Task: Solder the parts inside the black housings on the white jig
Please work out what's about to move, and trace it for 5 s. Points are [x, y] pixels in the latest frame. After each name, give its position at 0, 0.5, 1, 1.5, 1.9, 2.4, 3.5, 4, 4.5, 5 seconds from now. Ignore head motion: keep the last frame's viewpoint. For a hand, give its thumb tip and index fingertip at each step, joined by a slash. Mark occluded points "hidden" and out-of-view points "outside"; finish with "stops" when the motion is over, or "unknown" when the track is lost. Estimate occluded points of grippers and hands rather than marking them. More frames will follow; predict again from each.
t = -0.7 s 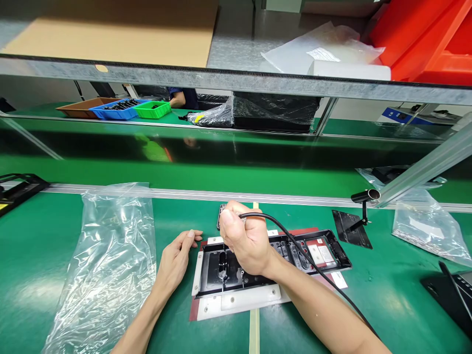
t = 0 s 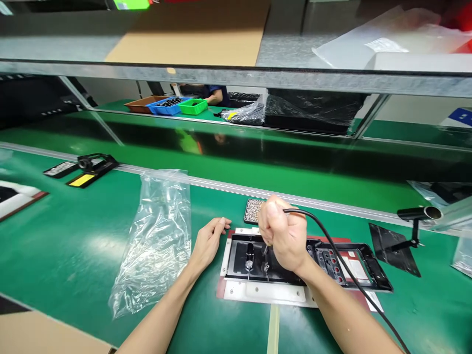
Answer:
soldering iron with yellow handle and black cord: [271, 234] [265, 240] [262, 238] stops
left hand: [224, 219]/[230, 224] [225, 217]/[232, 224] [225, 217]/[233, 225] [225, 217]/[233, 225] [225, 217]/[234, 225] [226, 218]/[234, 225] [228, 219]/[235, 227] [229, 221]/[236, 228] [231, 223]/[237, 232] [232, 224]/[236, 234]
right hand: [264, 204]/[270, 229] [271, 201]/[271, 229] [276, 194]/[276, 223] [284, 189]/[282, 217] [284, 191]/[283, 221] stops

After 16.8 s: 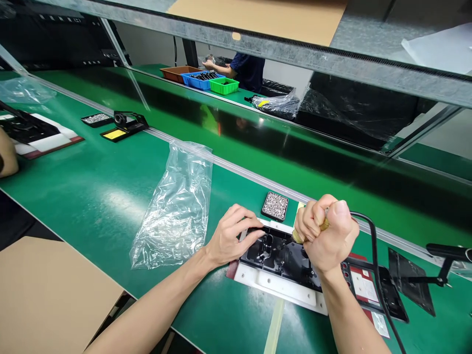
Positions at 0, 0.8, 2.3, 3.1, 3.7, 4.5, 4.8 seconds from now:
left hand: [262, 230]/[264, 227] [270, 251]/[273, 237] stops

